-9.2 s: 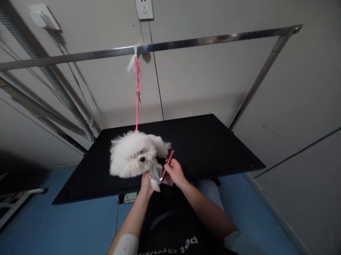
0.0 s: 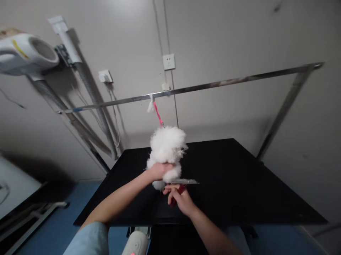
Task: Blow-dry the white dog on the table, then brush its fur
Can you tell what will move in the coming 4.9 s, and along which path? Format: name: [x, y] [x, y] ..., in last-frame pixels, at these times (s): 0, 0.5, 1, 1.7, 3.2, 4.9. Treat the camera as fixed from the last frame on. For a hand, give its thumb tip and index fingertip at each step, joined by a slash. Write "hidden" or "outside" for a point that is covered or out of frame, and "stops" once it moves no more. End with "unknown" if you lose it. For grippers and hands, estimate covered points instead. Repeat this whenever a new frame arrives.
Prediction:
red-handled slicker brush: [181, 186] [173, 171] [164, 160] [159, 161] [174, 153] [152, 184]
fluffy white dog: hidden [159, 157] [155, 160] [148, 165] [154, 161] [147, 154]
right hand: [169, 188]/[167, 194] [169, 165]/[170, 173] [167, 173]/[165, 173] [162, 172]/[159, 168] [176, 159]/[175, 158] [170, 171]/[171, 168]

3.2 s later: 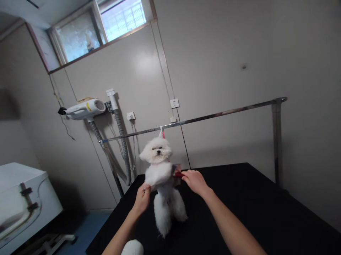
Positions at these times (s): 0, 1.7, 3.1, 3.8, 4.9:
red-handled slicker brush: [178, 174] [160, 200] hidden [176, 204] [173, 204]
fluffy white dog: [161, 178] [156, 174] [157, 172] [169, 173] [170, 170]
left hand: [151, 184]/[156, 182] [150, 204]/[155, 194] [149, 180]/[154, 178] [158, 175]/[161, 176] [162, 204]/[167, 200]
right hand: [180, 178]/[180, 178] [174, 188]/[176, 187] unknown

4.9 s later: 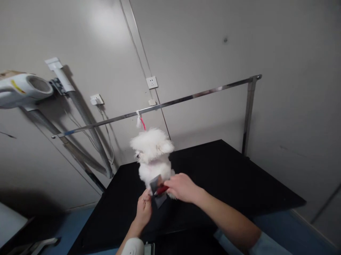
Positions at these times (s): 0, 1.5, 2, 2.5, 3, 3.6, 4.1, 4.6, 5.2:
red-handled slicker brush: [159, 190] [189, 211] [192, 210] [198, 242] [198, 218] [202, 236] [201, 218] [198, 248] [193, 251]
fluffy white dog: [153, 157] [169, 183] [190, 180] [191, 186] [189, 193] [187, 195] [187, 193] [188, 199] [188, 197]
left hand: [148, 193]/[153, 186] [170, 191]/[168, 190] [185, 192]/[186, 189] [190, 200]/[190, 196] [186, 212]/[188, 208] [182, 219]/[186, 211] stops
right hand: [174, 179]/[174, 178] [178, 208]/[179, 215] [192, 212]/[190, 218] [195, 230]/[196, 239] [199, 235]/[199, 239] [201, 236]/[200, 242] [202, 231]/[201, 237] [195, 238]/[196, 246] [188, 242]/[189, 248]

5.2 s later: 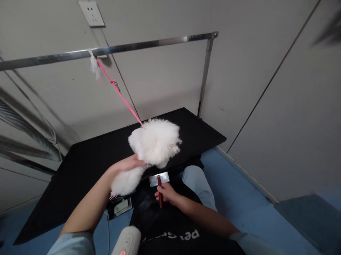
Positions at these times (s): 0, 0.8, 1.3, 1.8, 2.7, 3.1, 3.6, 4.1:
red-handled slicker brush: [159, 183] [156, 177] [158, 176] [160, 175] [168, 179] [165, 175] [158, 181] [166, 168]
right hand: [155, 180]/[157, 183] [153, 177]/[153, 180] [154, 178]/[154, 181] [158, 176]/[158, 179] [164, 176]/[165, 180] [162, 179]/[163, 180] [157, 180]/[157, 182] [162, 175]/[165, 177]

